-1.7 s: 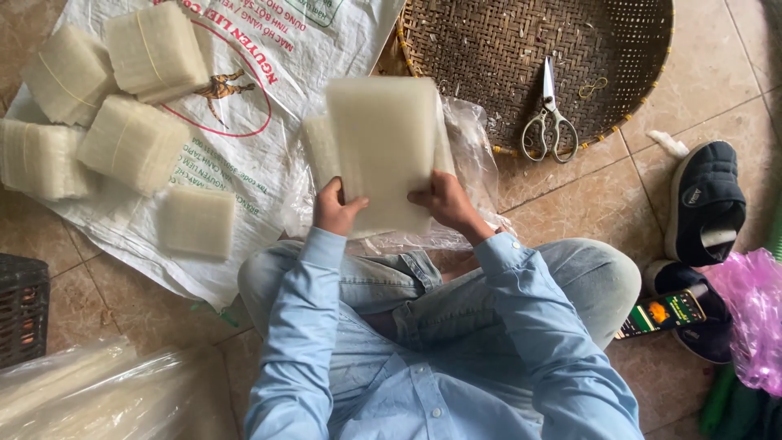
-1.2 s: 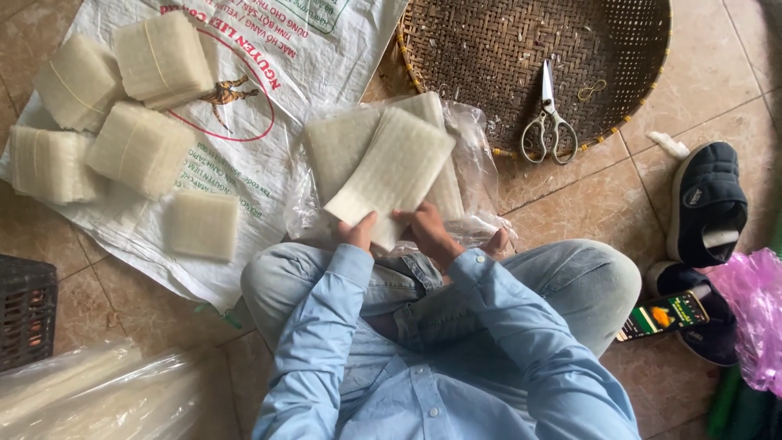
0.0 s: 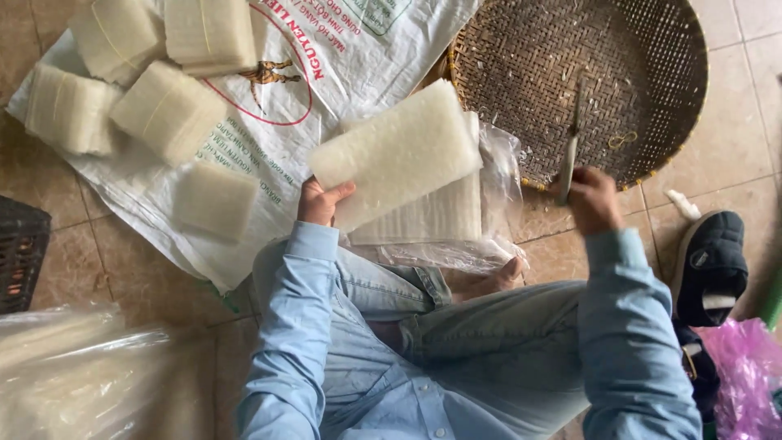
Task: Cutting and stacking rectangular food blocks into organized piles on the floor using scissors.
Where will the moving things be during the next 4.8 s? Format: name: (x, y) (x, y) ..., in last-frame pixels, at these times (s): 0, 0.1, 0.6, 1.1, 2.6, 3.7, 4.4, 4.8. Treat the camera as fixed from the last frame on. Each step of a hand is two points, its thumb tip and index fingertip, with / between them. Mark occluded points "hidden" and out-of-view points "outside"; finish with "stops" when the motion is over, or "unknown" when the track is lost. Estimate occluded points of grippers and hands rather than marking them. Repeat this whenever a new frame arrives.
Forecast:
metal scissors with pale handles: (571, 147) (550, 174) (438, 240) (437, 237) (435, 231) (429, 215) (419, 200) (423, 201)
small rectangular stack of rice paper: (393, 155) (389, 146) (393, 153) (403, 163) (410, 198) (403, 194) (394, 196) (382, 202)
left hand: (355, 184)/(343, 170) (350, 178)/(338, 166) (353, 188)/(342, 175) (363, 192)/(354, 179) (373, 212)/(365, 198) (369, 207)/(362, 193) (364, 209)/(358, 194) (361, 205)/(355, 192)
right hand: (555, 191)/(558, 177) (536, 218)/(525, 208) (434, 257)/(427, 249) (428, 247)/(434, 264) (428, 232)/(424, 260) (428, 213)/(422, 253) (421, 198)/(416, 235) (426, 194)/(426, 231)

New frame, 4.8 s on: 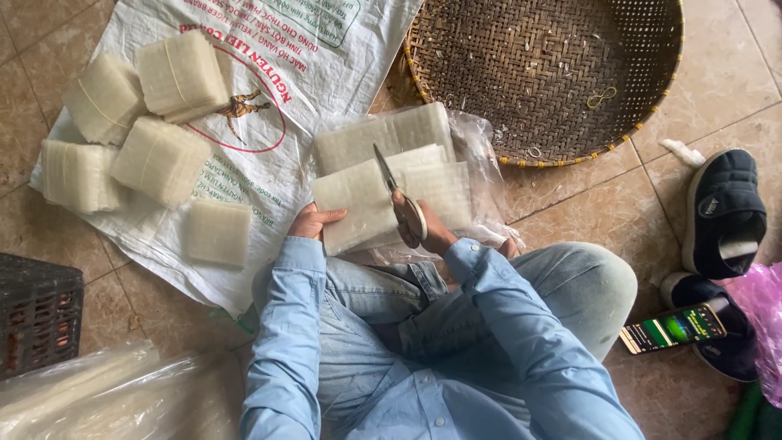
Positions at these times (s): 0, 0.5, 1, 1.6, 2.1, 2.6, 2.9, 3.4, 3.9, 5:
metal scissors with pale handles: (397, 197) (513, 109) (549, 127) stops
small rectangular stack of rice paper: (364, 204) (363, 189) (425, 184) (422, 187) (396, 184) (392, 194) (392, 187) (279, 203) (207, 234) (209, 240)
left hand: (343, 211)/(336, 200) (358, 200)/(347, 190) (420, 194)/(400, 181) (425, 190)/(391, 184) (393, 205)/(374, 200) (394, 207)/(360, 185) (388, 205)/(362, 193) (303, 225)/(284, 221) (224, 244)/(212, 259) (349, 187)/(327, 189)
right hand: (395, 189)/(403, 225) (495, 122)/(510, 135) (492, 165)/(515, 170) (437, 211)/(462, 177) (407, 207)/(440, 170) (408, 213)/(423, 188) (408, 206)/(424, 190) (391, 203)/(393, 173) (410, 202)/(418, 184) (433, 194)/(456, 175)

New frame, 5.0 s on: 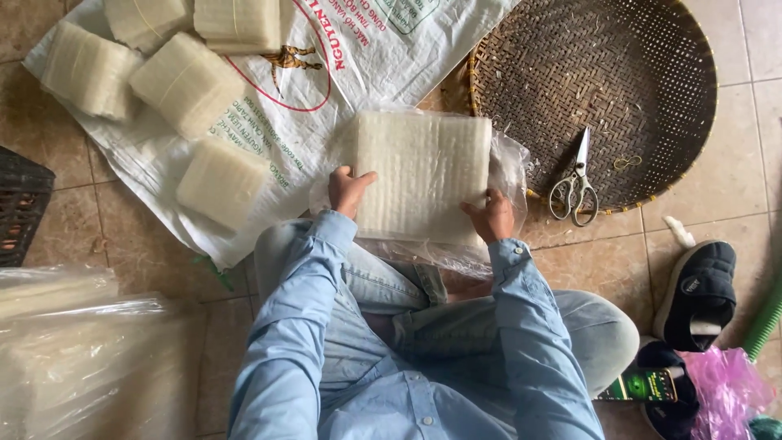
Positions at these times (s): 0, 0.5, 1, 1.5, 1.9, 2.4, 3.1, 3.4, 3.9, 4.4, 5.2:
metal scissors with pale handles: (578, 178) (578, 178) (578, 178) (578, 178) (578, 178) (578, 178) (578, 178) (578, 178) (578, 178) (587, 170) (610, 166)
large stack of rice paper sheets: (422, 177) (426, 179) (438, 182) (443, 180) (443, 179) (439, 178) (439, 174) (451, 170) (425, 141) (425, 168) (429, 165)
left hand: (378, 176)/(353, 171) (382, 187)/(359, 163) (402, 204)/(392, 165) (421, 214)/(423, 172) (445, 222)/(433, 177) (416, 198)/(415, 169) (392, 199)/(385, 173) (392, 191)/(379, 173) (388, 191)/(378, 171) (390, 193)/(364, 174) (384, 191)/(379, 171)
right hand: (459, 207)/(484, 195) (463, 209)/(488, 195) (465, 211)/(490, 193) (464, 211)/(490, 192) (466, 211)/(490, 193) (464, 210)/(490, 191) (474, 202)/(499, 186) (484, 191)/(509, 175) (480, 189)/(503, 179) (573, 174)/(588, 174) (594, 198)/(585, 195)

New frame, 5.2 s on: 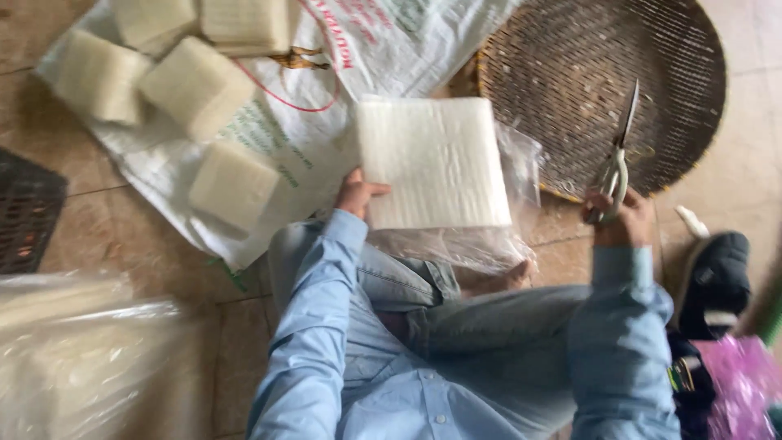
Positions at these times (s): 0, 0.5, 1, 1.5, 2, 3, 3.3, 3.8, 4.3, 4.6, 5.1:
metal scissors with pale handles: (616, 159) (465, 286) (452, 264) (450, 254) (451, 254) (448, 243) (444, 240) (444, 244) (447, 253) (449, 226) (448, 228)
right hand: (600, 192)/(591, 189) (470, 283)/(451, 308) (446, 263)/(441, 290) (449, 254)/(438, 282) (442, 259)/(445, 293) (452, 240)/(430, 270) (450, 238)/(431, 267) (436, 249)/(434, 284) (462, 246)/(430, 275) (464, 213)/(429, 247) (445, 223)/(433, 269)

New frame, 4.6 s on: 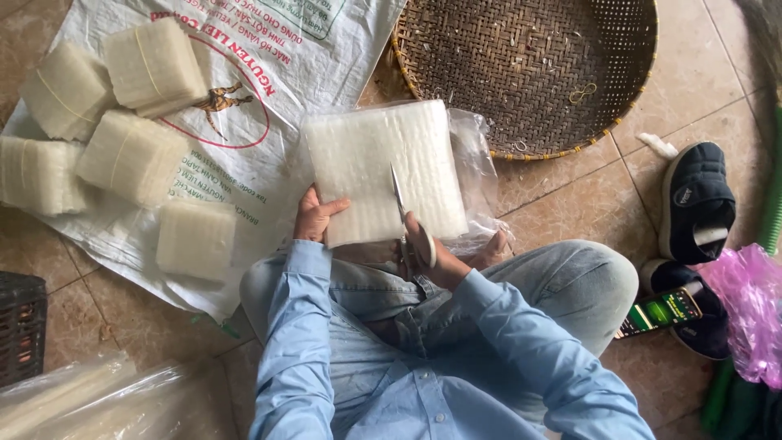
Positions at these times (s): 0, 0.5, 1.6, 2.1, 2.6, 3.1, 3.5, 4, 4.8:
metal scissors with pale handles: (407, 224) (406, 226) (400, 200) (395, 180) (394, 180) (393, 168) (387, 152) (415, 151) (419, 157)
large stack of rice paper sheets: (385, 174) (388, 176) (383, 174) (382, 173) (379, 172) (367, 180) (352, 184) (364, 178) (366, 170)
left hand: (349, 199)/(335, 184) (349, 199)/(336, 184) (347, 198)/(334, 183) (347, 199)/(334, 186) (346, 200)/(332, 186) (348, 202)/(335, 187) (347, 206)/(333, 190) (359, 209)/(345, 190) (365, 214)/(349, 201)
right hand: (414, 209)/(394, 250) (400, 224)/(401, 271) (397, 199)/(396, 238) (400, 181)/(393, 215) (393, 179)/(400, 221) (391, 162)/(397, 206) (391, 145)/(377, 171) (383, 197)/(401, 191) (391, 203)/(409, 189)

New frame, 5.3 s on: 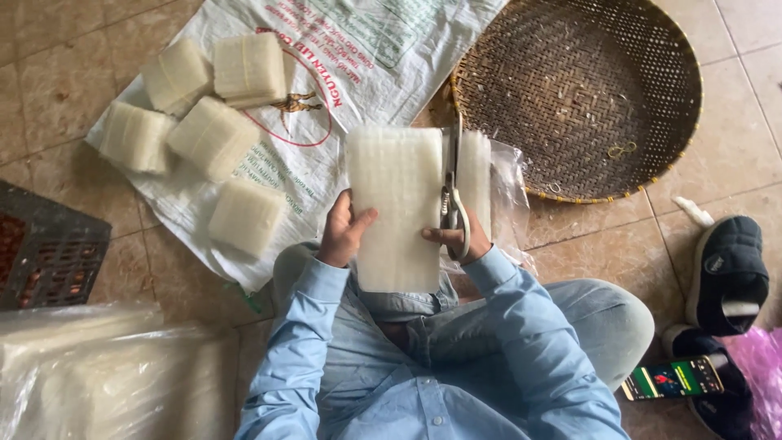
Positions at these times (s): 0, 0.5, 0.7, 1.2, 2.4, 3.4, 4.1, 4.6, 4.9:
metal scissors with pale handles: (452, 193) (447, 212) (450, 204) (434, 192) (394, 252) (464, 258) (439, 238) (437, 238) (439, 231)
large stack of rice paper sheets: (396, 208) (392, 238) (396, 209) (388, 202) (322, 291) (401, 157) (417, 178) (420, 179) (429, 192)
left hand: (379, 210)/(371, 197) (373, 233)/(357, 218) (373, 220)/(353, 211) (371, 218)/(362, 208) (297, 318)/(278, 311) (366, 185)/(349, 172) (389, 203)/(372, 185) (388, 205)/(372, 187) (394, 210)/(378, 191)
right hand: (420, 231)/(431, 224) (420, 257)/(429, 247) (425, 248)/(435, 223) (413, 217)/(435, 206) (392, 283)/(406, 269) (452, 272)/(449, 277) (431, 244)/(437, 268) (428, 252)/(440, 273) (433, 240)/(433, 266)

